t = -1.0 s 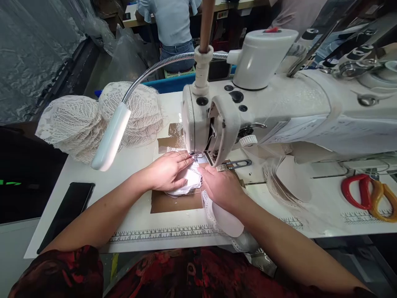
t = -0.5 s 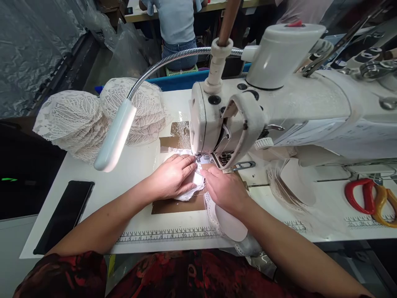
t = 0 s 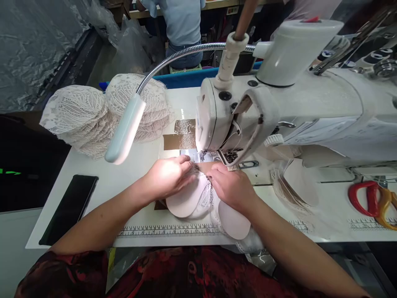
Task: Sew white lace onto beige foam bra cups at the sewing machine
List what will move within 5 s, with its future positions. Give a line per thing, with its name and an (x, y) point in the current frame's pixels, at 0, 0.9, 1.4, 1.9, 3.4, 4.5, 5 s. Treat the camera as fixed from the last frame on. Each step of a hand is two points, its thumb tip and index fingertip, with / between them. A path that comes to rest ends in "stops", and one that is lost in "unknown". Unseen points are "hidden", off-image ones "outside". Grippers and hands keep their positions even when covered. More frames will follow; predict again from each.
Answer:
beige foam bra cup with white lace: (189, 195) (181, 205) (181, 210) (184, 211) (184, 213) (184, 209) (182, 208)
beige foam bra cup with white lace: (233, 219) (247, 201) stops
small metal thread snips: (246, 165) (237, 169) (196, 190) (204, 191) (203, 189) stops
left hand: (194, 175)/(193, 166) (182, 190)/(177, 187) (185, 189)/(184, 189) (187, 187)/(189, 189) (187, 194)/(186, 187) (188, 180)/(192, 180) (188, 180)/(190, 180)
right hand: (217, 176)/(211, 176) (243, 170)/(238, 170) (204, 198)/(194, 186) (196, 192)/(195, 174) (196, 191)/(196, 171) stops

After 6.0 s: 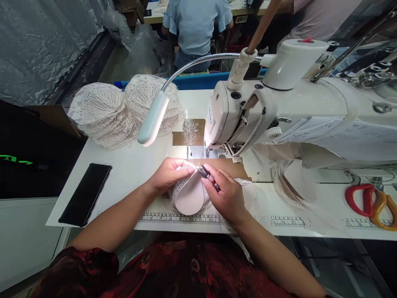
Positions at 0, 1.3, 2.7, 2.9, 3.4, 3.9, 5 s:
small metal thread snips: (208, 176) (208, 177) (210, 175) (210, 175) (216, 175) (207, 177) (210, 178)

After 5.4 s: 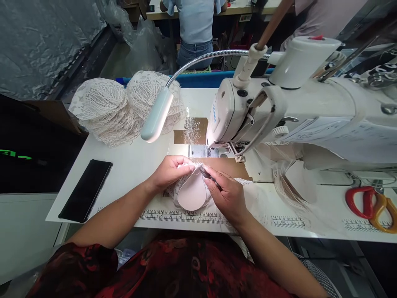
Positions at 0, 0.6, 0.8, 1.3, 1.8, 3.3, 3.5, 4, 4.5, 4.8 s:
beige foam bra cup with white lace: (192, 190) (193, 193) (194, 193) (190, 196) (188, 195) (199, 180) (200, 181) (199, 178) (196, 175) (194, 171)
small metal thread snips: (210, 176) (205, 176) (210, 177) (203, 178) (207, 174) (259, 169) stops
left hand: (196, 167)/(192, 170) (198, 170)/(195, 176) (199, 170)/(196, 175) (191, 160)/(186, 168) (190, 161)/(185, 168) (205, 171)/(207, 160) (207, 175)/(209, 163) (205, 174)/(211, 159) (199, 173)/(208, 158) (196, 163)/(197, 150)
right hand: (208, 179)/(203, 166) (206, 179)/(200, 166) (205, 178)/(203, 164) (197, 181)/(199, 176) (200, 176)/(196, 167) (215, 172)/(210, 169) (215, 172)/(213, 173) (214, 170)/(209, 162) (212, 170)/(208, 164) (213, 173)/(209, 174)

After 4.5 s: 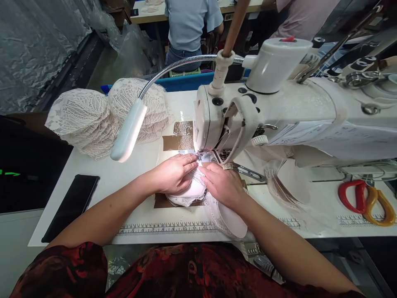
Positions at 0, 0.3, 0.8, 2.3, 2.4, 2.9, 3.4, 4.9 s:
beige foam bra cup with white lace: (187, 183) (185, 179) (183, 177) (186, 176) (187, 177) (186, 177) (185, 176) (181, 164)
left hand: (190, 180)/(199, 164) (185, 171)/(186, 157) (185, 173)/(184, 169) (192, 174)/(196, 170) (196, 178)/(199, 174) (192, 179)/(198, 174) (192, 179)/(200, 174) (193, 171)/(202, 168)
right hand: (203, 176)/(199, 170) (203, 180)/(200, 180) (201, 189)/(195, 185) (208, 182)/(201, 181) (209, 181)/(201, 180) (214, 174)/(203, 171) (213, 175)/(200, 169) (212, 173)/(199, 166)

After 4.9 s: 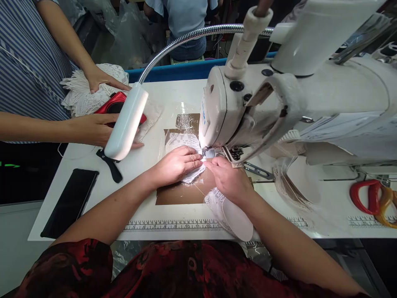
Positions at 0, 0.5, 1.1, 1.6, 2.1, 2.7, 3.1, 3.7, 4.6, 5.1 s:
beige foam bra cup with white lace: (184, 160) (183, 155) (182, 155) (182, 155) (182, 155) (183, 155) (182, 155) (183, 154) (183, 151) (183, 151)
left hand: (197, 167)/(206, 164) (195, 168)/(202, 160) (195, 175)/(198, 173) (197, 170)/(198, 167) (197, 164)/(194, 169) (200, 168)/(202, 168) (201, 172)/(204, 169) (200, 171)/(204, 164) (196, 169)/(202, 165) (195, 171)/(202, 165)
right hand: (217, 170)/(203, 162) (216, 167)/(204, 159) (217, 166)/(207, 160) (215, 168)/(204, 164) (212, 170)/(201, 164) (212, 173)/(201, 172) (215, 170)/(203, 164) (217, 168)/(204, 160) (216, 169)/(202, 159) (216, 171)/(202, 164)

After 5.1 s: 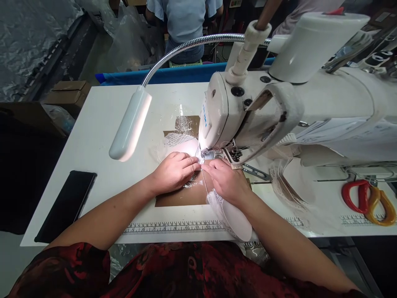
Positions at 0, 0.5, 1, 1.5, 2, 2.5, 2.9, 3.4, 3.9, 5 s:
beige foam bra cup with white lace: (182, 152) (183, 152) (181, 153) (173, 174) (179, 196) (181, 193) (184, 200) (185, 204) stops
small metal thread snips: (256, 172) (256, 172) (256, 172) (240, 164) (221, 181) (208, 171) (191, 176) (200, 176) (204, 181) (198, 182)
left hand: (195, 173)/(201, 167) (196, 167)/(200, 164) (195, 167)/(197, 159) (180, 168)/(178, 150) (189, 186)/(187, 176) (193, 176)/(189, 177) (197, 183)/(194, 184) (198, 184)/(196, 186) (187, 187)/(179, 185) (194, 185)/(194, 184)
right hand: (215, 172)/(201, 166) (213, 171)/(202, 160) (221, 166)/(215, 161) (248, 173)/(239, 161) (208, 184)/(207, 174) (203, 172)/(197, 167) (196, 181)/(192, 173) (196, 181)/(196, 174) (196, 183)/(196, 182) (198, 184)/(197, 181)

